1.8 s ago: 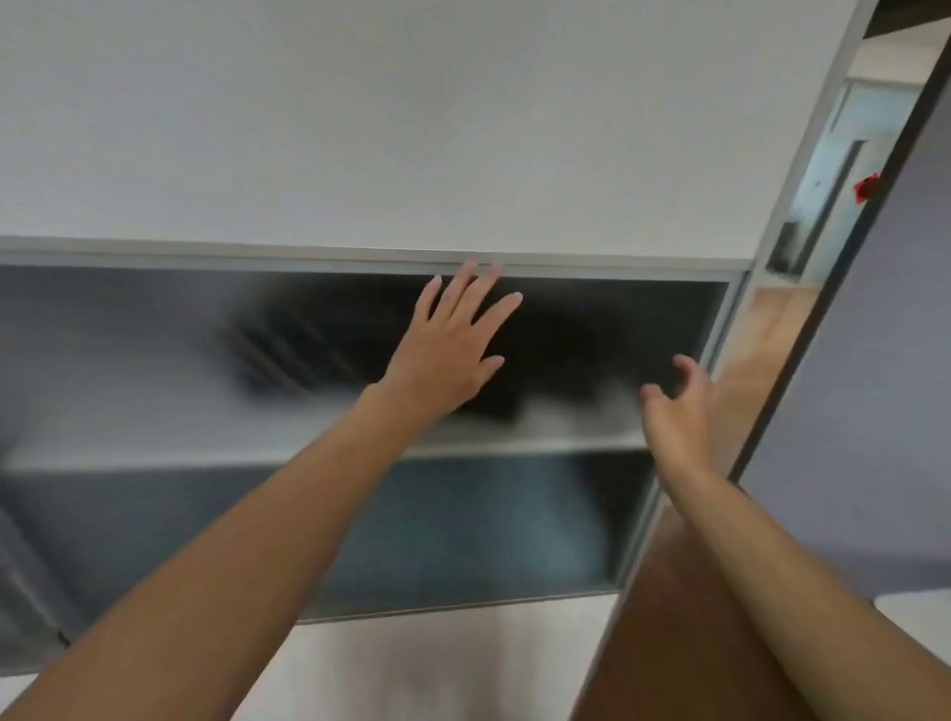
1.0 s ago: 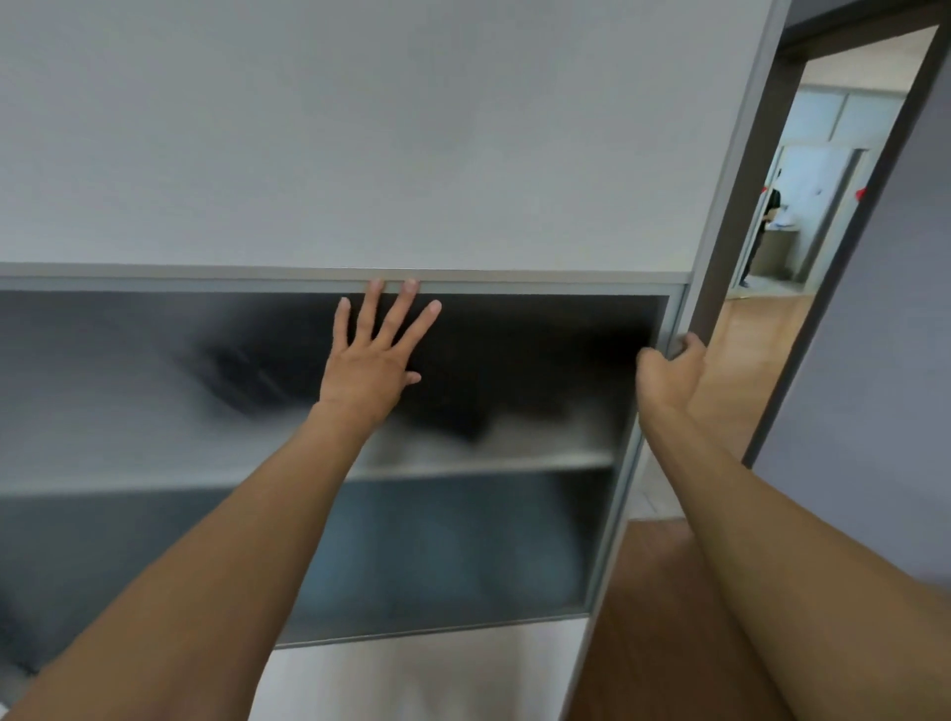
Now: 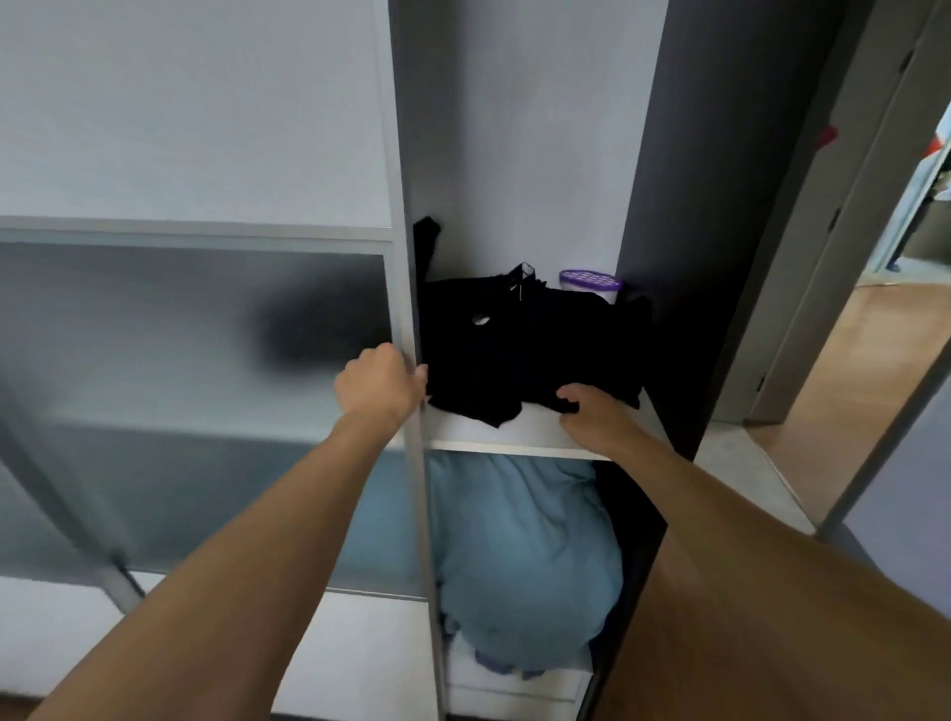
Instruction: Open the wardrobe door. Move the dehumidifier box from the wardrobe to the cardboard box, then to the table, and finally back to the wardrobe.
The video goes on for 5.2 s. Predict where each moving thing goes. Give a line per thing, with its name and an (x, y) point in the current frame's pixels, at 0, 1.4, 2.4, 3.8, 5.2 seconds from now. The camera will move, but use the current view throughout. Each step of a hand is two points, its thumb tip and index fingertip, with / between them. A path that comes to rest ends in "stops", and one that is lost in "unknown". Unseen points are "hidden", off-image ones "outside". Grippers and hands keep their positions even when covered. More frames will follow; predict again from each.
sliding wardrobe door with frosted glass: (208, 387) (298, 336) stops
dehumidifier box with purple lid: (590, 285) (590, 285) (587, 295) (497, 281) hidden
left hand: (422, 366)/(398, 381) (497, 297)/(501, 272) (568, 273)/(571, 296) (468, 249)/(474, 264) unknown
right hand: (564, 417)/(560, 391) (566, 301)/(570, 288) (602, 284)/(599, 297) (521, 259)/(515, 259) unknown

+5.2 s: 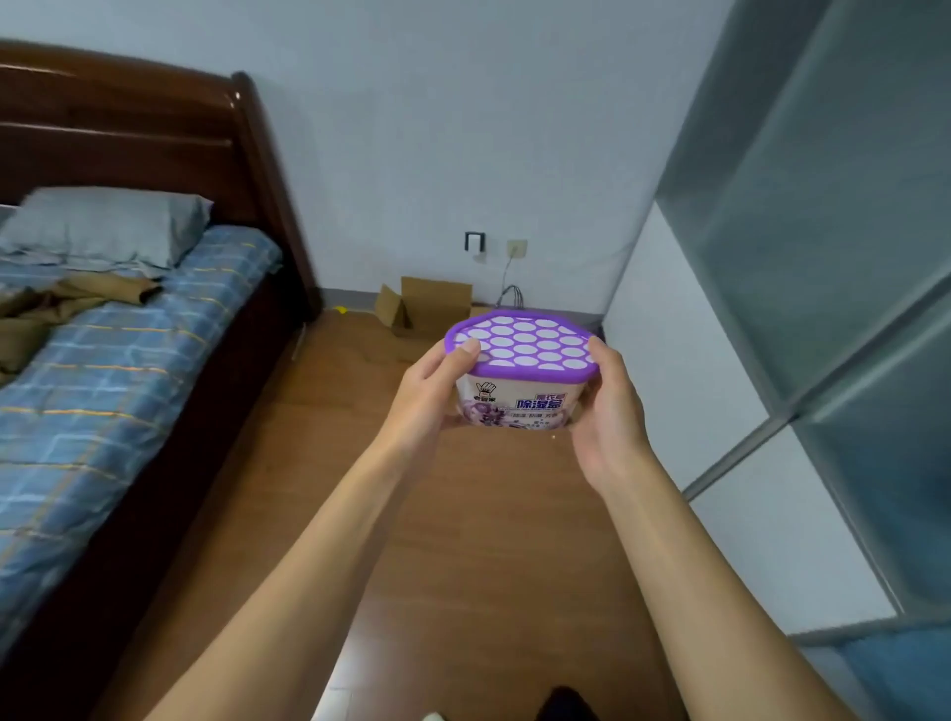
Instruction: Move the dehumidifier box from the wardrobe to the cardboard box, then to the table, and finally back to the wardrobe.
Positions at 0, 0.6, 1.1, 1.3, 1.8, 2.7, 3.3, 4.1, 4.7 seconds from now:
dehumidifier box with purple lid: (520, 369) (457, 203) (426, 178) (414, 169) (410, 189) (432, 323) stops
left hand: (481, 343)/(492, 340) (429, 194)/(435, 200) (403, 173)/(405, 174) (397, 159)/(396, 164) (395, 183)/(397, 188) (425, 315)/(424, 317) (418, 300)/(418, 299) (358, 248)/(359, 244) (474, 359)/(467, 357)
right hand: (584, 340)/(559, 342) (495, 189)/(477, 200) (453, 165)/(441, 184) (437, 163)/(433, 181) (430, 187)/(427, 197) (443, 320)/(442, 324) (438, 299)/(437, 303) (398, 243)/(394, 245) (377, 301)/(379, 308)

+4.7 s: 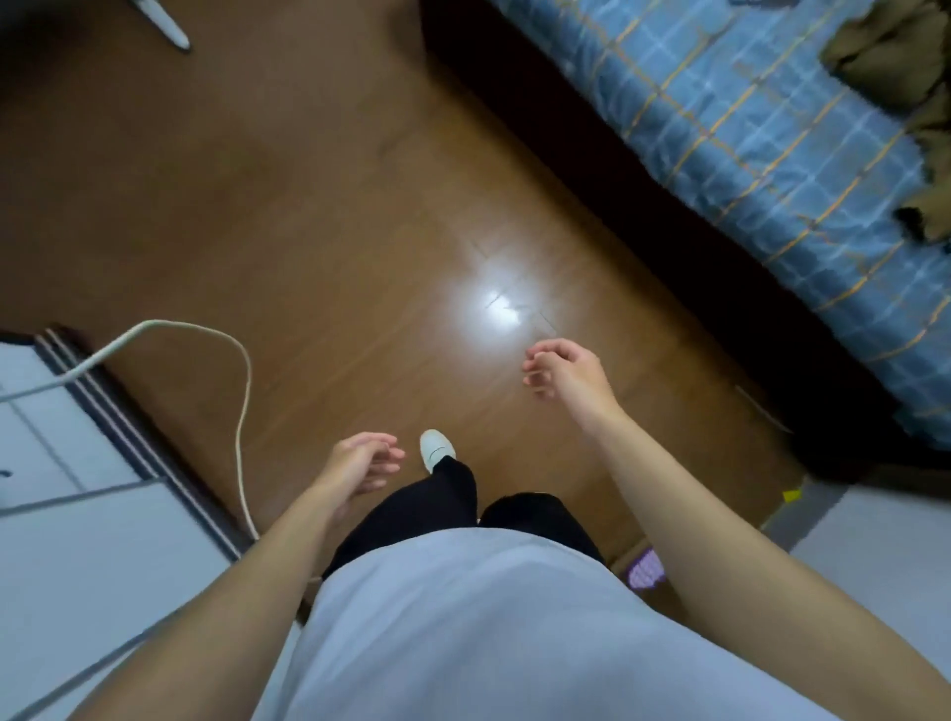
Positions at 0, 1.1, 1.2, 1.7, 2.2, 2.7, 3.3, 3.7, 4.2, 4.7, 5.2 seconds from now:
left hand: (381, 450)/(397, 446) (145, 296)/(163, 295) (131, 299)/(149, 300) outside outside outside outside outside outside outside outside
right hand: (542, 362)/(527, 358) (193, 77)/(183, 80) (123, 32)/(108, 33) (133, 39)/(137, 55) outside outside outside outside outside outside outside

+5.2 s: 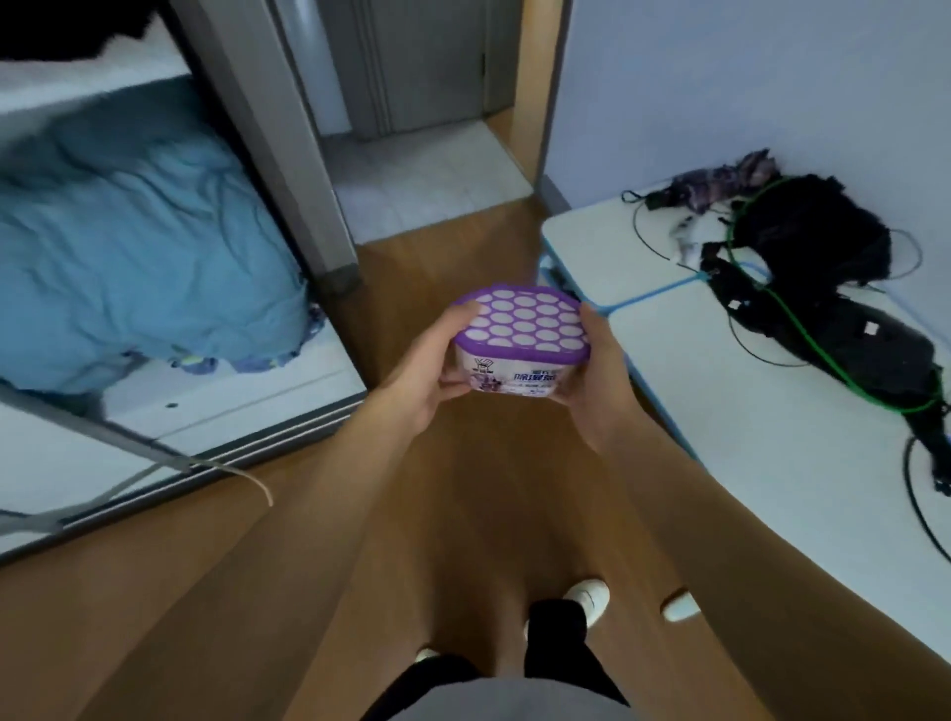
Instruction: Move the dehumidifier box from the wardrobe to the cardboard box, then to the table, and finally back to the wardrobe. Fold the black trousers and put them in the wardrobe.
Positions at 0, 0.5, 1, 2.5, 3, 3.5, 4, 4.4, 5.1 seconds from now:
dehumidifier box with purple lid: (520, 340) (141, 245) outside outside outside outside outside stops
black trousers: (52, 27) (52, 27) (52, 27) (52, 27) (52, 27) (52, 27) (52, 27) (52, 27) outside
left hand: (481, 312)/(489, 327) outside/(70, 232) outside outside outside outside outside outside outside
right hand: (575, 310)/(548, 317) (189, 168)/(176, 204) outside outside outside outside outside outside outside

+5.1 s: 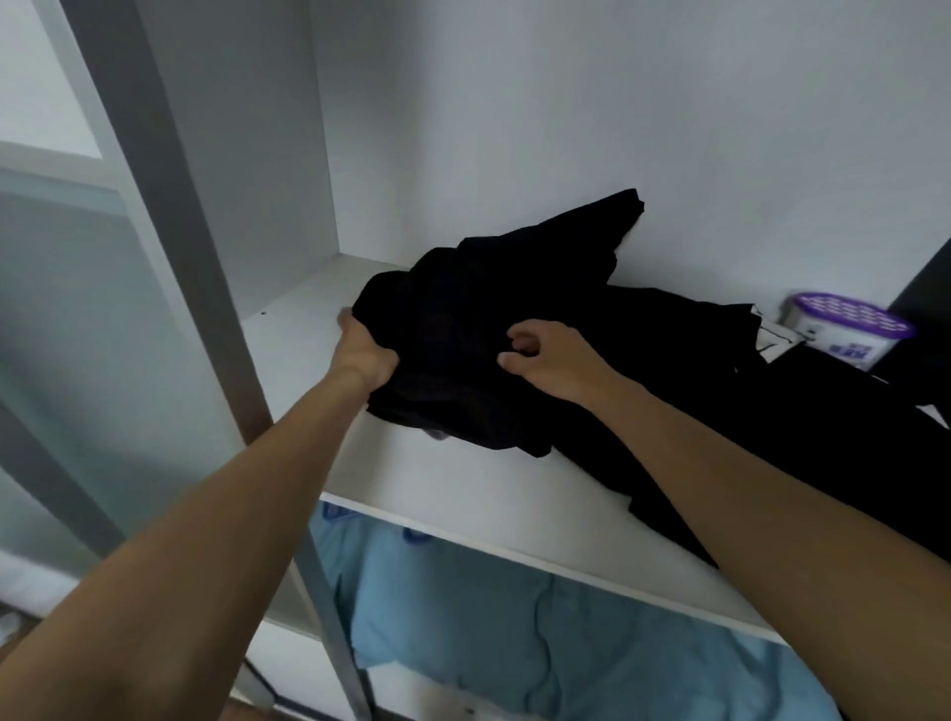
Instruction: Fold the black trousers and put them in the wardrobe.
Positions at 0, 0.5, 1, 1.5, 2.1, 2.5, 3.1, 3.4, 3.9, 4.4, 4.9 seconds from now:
black trousers: (468, 334) (447, 387) (476, 391) (439, 566) outside outside outside outside outside outside outside
left hand: (394, 357)/(364, 315) (395, 353)/(383, 375) (438, 577)/(473, 567) outside/(397, 695) outside outside outside outside outside outside outside
right hand: (495, 358)/(508, 332) (444, 512)/(434, 532) (576, 455)/(534, 504) outside/(541, 608) outside outside outside outside outside outside outside

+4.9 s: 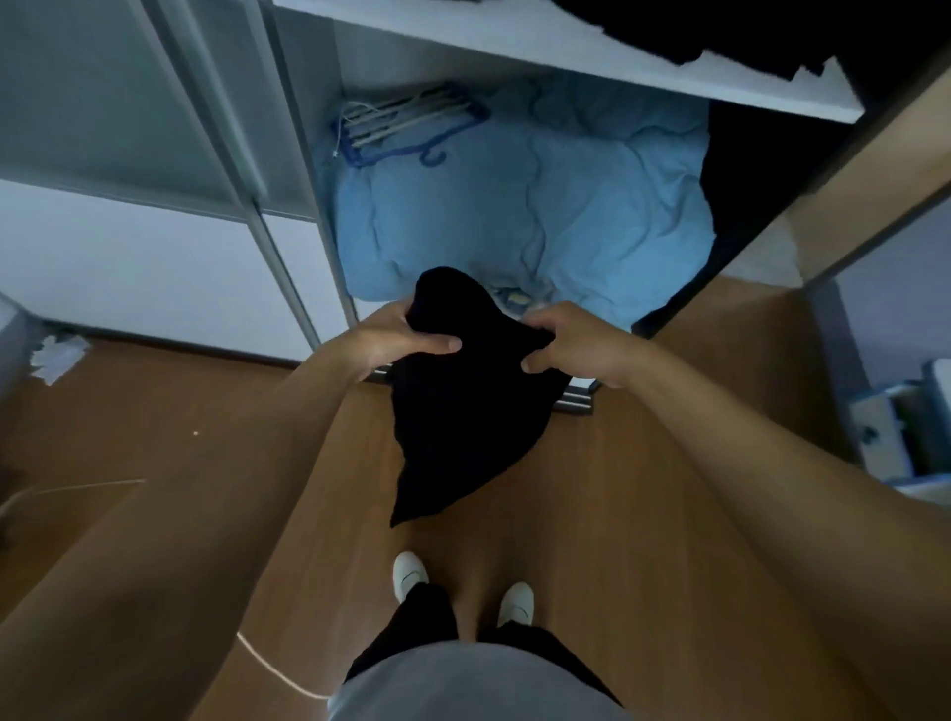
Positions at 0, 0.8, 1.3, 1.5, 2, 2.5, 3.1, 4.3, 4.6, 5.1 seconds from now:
black trousers: (468, 394) (623, 457) (720, 362) (633, 380) (517, 443) (443, 414) (449, 398) (498, 413) (510, 447) (503, 419)
left hand: (463, 347)/(450, 310) (599, 393)/(558, 367) (677, 256)/(667, 265) (612, 225)/(585, 254) (467, 324)/(472, 319) (406, 274)/(427, 303) (417, 284)/(432, 285) (473, 282)/(484, 284) (475, 308)/(479, 304) (493, 312)/(486, 295)
right hand: (524, 371)/(504, 349) (706, 381)/(685, 370) (828, 329)/(820, 303) (727, 316)/(709, 305) (640, 261)/(603, 293) (525, 323)/(512, 323) (526, 352)/(522, 337) (594, 336)/(581, 315) (590, 316)/(568, 299) (596, 326)/(606, 324)

